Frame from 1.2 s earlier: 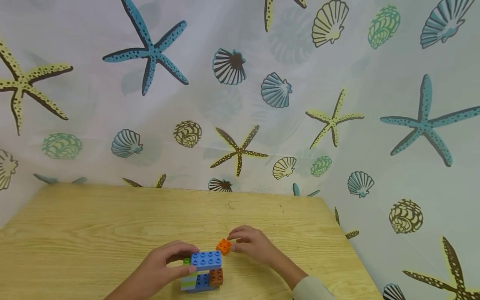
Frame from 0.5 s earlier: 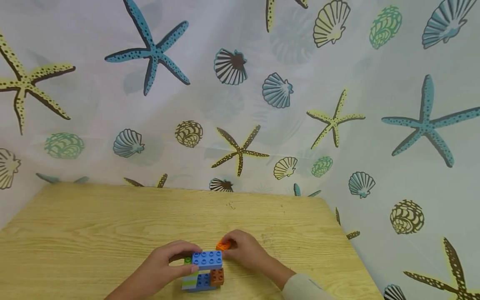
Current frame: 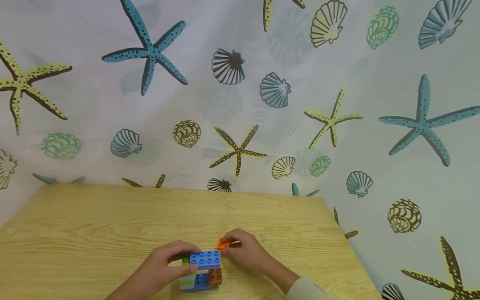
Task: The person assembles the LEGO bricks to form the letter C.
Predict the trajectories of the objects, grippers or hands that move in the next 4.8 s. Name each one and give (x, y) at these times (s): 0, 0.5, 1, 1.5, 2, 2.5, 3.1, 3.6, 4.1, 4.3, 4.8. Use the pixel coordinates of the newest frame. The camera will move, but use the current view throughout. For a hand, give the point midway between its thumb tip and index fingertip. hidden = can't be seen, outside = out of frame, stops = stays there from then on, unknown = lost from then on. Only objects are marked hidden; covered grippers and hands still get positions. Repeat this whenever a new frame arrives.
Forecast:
small orange LEGO brick: (223, 244) (224, 249) (221, 265) (220, 266) (220, 266) (220, 266) (221, 266) (221, 266) (221, 265) (220, 260) (220, 247)
blue, green and brown LEGO assembly: (199, 271) (199, 271) (200, 271) (199, 271) (199, 271) (199, 272) (200, 272) (200, 270) (201, 270) (201, 267) (203, 262)
left hand: (193, 245) (193, 245) (192, 246) (193, 246) (193, 246) (193, 247) (192, 245) (179, 251) (182, 251) (183, 245) (186, 235)
right hand: (211, 236) (213, 241) (211, 252) (210, 253) (210, 250) (210, 251) (211, 248) (212, 250) (211, 251) (211, 245) (211, 233)

